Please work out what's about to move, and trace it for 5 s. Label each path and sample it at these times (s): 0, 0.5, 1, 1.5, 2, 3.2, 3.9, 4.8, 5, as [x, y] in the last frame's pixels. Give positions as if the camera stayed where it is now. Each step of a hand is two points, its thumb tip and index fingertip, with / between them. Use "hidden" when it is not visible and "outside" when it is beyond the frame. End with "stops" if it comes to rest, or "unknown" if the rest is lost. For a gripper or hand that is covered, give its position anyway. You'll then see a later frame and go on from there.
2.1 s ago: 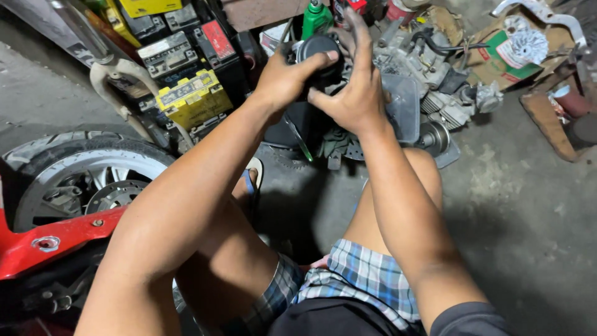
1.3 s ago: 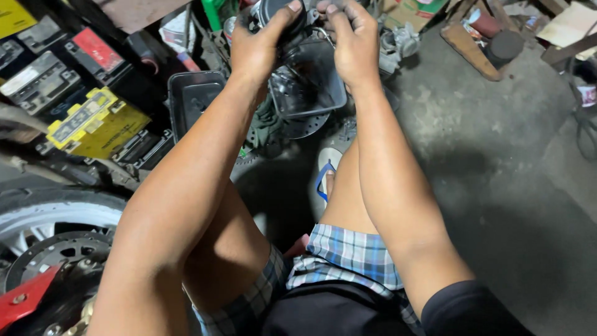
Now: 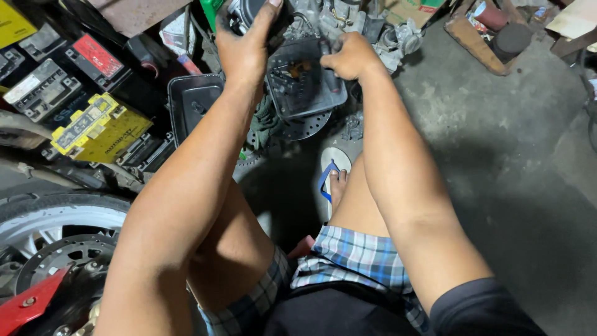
carburetor with black round cap: [254, 17] [258, 9] [258, 9] [251, 11] [247, 11] [242, 12] [242, 14] [233, 12] [228, 13]
screwdriver with red and black handle: [332, 65] [341, 46] [331, 42] [317, 80] [319, 60] stops
left hand: [271, 4]/outside outside [273, 3]/[241, 1] [269, 1]/outside outside [262, 1]/outside [261, 3]/outside [251, 1]/outside [249, 1]/[218, 0]
right hand: [323, 63]/[332, 60] [332, 52]/[343, 50] [319, 64]/[332, 53] [310, 78]/[320, 70] [301, 86]/[306, 80] [306, 82]/[307, 80] [333, 52]/[326, 53] [313, 73]/[311, 71] [314, 74]/[315, 69]

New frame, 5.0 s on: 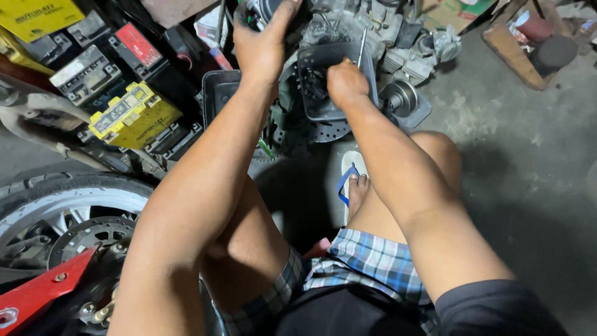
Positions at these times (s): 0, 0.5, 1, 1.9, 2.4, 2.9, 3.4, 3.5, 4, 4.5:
carburetor with black round cap: [269, 11] [272, 15] [272, 12] [265, 13] [260, 16] [259, 14] [257, 10] [256, 10] [226, 13] [195, 37]
small metal screw: hidden hidden hidden hidden hidden hidden hidden hidden outside [221, 14]
left hand: [292, 1]/outside [296, 4]/outside [298, 2]/outside [293, 2]/outside [286, 1]/outside [282, 2]/outside outside outside [251, 14]/outside [230, 46]/[136, 0]
right hand: [343, 76]/[344, 70] [342, 89]/[337, 77] [320, 108]/[322, 106] [328, 95]/[329, 91] [325, 99]/[328, 95] [332, 76]/[330, 73] [321, 91]/[322, 76] [326, 81]/[324, 77] [289, 3]/outside [231, 19]/[227, 7]

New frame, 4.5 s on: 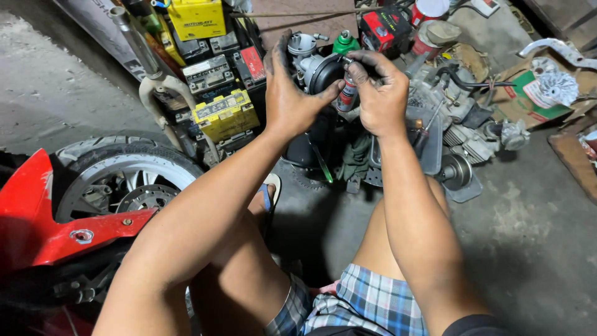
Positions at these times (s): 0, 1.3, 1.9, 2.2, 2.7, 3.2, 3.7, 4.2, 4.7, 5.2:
carburetor with black round cap: [317, 69] [325, 75] [340, 77] [342, 82] [337, 81] [340, 83] [341, 81] [339, 79] [335, 82] [332, 83]
small metal screw: [344, 59] [350, 64] [367, 67] [367, 69] [363, 69] stops
left hand: [341, 83]/[287, 34] [346, 97]/[298, 33] [359, 101]/[318, 37] [355, 106]/[319, 40] [350, 104]/[313, 42] [349, 110]/[321, 39] [355, 105]/[317, 42] [356, 101]/[314, 40] [348, 107]/[310, 43] [346, 106]/[308, 46]
right hand: [351, 64]/[351, 55] [356, 63]/[357, 69] [369, 70]/[371, 72] [373, 69]/[371, 81] [362, 73]/[363, 79] [370, 75]/[366, 89] [372, 76]/[371, 78] [362, 75]/[363, 79] [360, 76]/[358, 91] [356, 80]/[357, 82]

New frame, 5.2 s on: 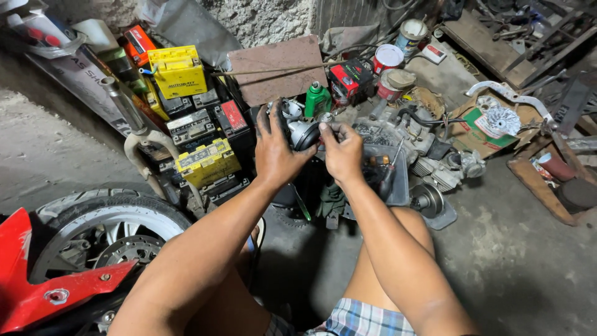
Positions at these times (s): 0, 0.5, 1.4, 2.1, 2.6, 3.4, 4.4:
carburetor with black round cap: [300, 130] [304, 131] [307, 129] [307, 129] [306, 130] [323, 146] [331, 153]
left hand: [315, 149]/[277, 101] [316, 152]/[282, 100] [320, 147]/[281, 98] [320, 148]/[284, 97] [323, 148]/[282, 99] [347, 158]/[293, 121] [357, 169]/[303, 126]
right hand: [323, 125]/[323, 127] [328, 121]/[324, 131] [329, 120]/[329, 125] [330, 123]/[330, 128] [330, 122]/[331, 130] [345, 132]/[346, 136] [357, 143]/[360, 142]

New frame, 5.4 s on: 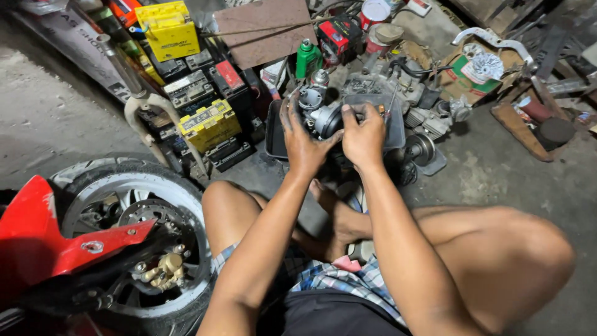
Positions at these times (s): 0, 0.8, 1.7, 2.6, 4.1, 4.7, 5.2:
carburetor with black round cap: [321, 115] [341, 131] [326, 131] [331, 130] [327, 129] stops
left hand: [345, 132]/[294, 93] [362, 148]/[318, 106] [345, 148]/[305, 111] [350, 147]/[312, 112] [346, 143]/[307, 110] [347, 145]/[306, 113] [344, 146]/[301, 115]
right hand: [348, 106]/[349, 108] [365, 124]/[365, 127] [347, 124]/[348, 124] [353, 125]/[355, 122] [352, 120]/[351, 121] [350, 120]/[351, 119] [349, 119]/[348, 124]

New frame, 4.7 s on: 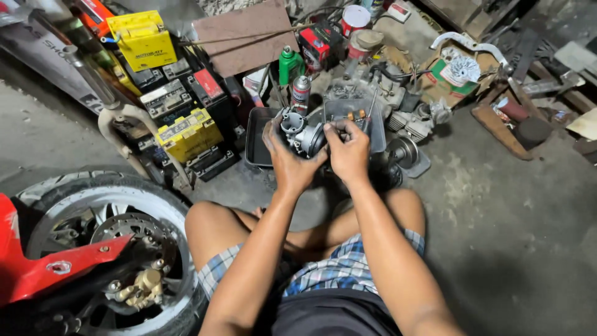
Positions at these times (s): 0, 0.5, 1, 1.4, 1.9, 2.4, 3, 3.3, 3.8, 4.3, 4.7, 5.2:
carburetor with black round cap: [304, 134] [301, 136] [302, 137] [294, 139] [282, 139] [279, 136] [300, 140] [300, 143] [296, 143] [289, 136] stops
screwdriver with red and black handle: [368, 119] [368, 119] [368, 119] [368, 119] [368, 122] [365, 108] [340, 108] [334, 117] [338, 121] [364, 95] [339, 104] [353, 96]
left hand: [325, 150]/[281, 118] [322, 150]/[277, 120] [322, 152]/[279, 120] [316, 153]/[270, 125] [298, 146]/[257, 129] [291, 132]/[264, 127] [290, 137]/[295, 135] [282, 140]/[298, 135] [276, 135]/[296, 134] [266, 131]/[286, 124] stops
right hand: [328, 124]/[329, 123] [327, 123]/[326, 128] [328, 129]/[328, 129] [349, 113]/[350, 116] [356, 135]/[371, 130] [356, 125]/[371, 114] [331, 112]/[334, 107] [324, 121]/[326, 113] [342, 108]/[333, 113] [366, 89]/[358, 89] [359, 86]/[365, 84] [353, 92]/[353, 84]

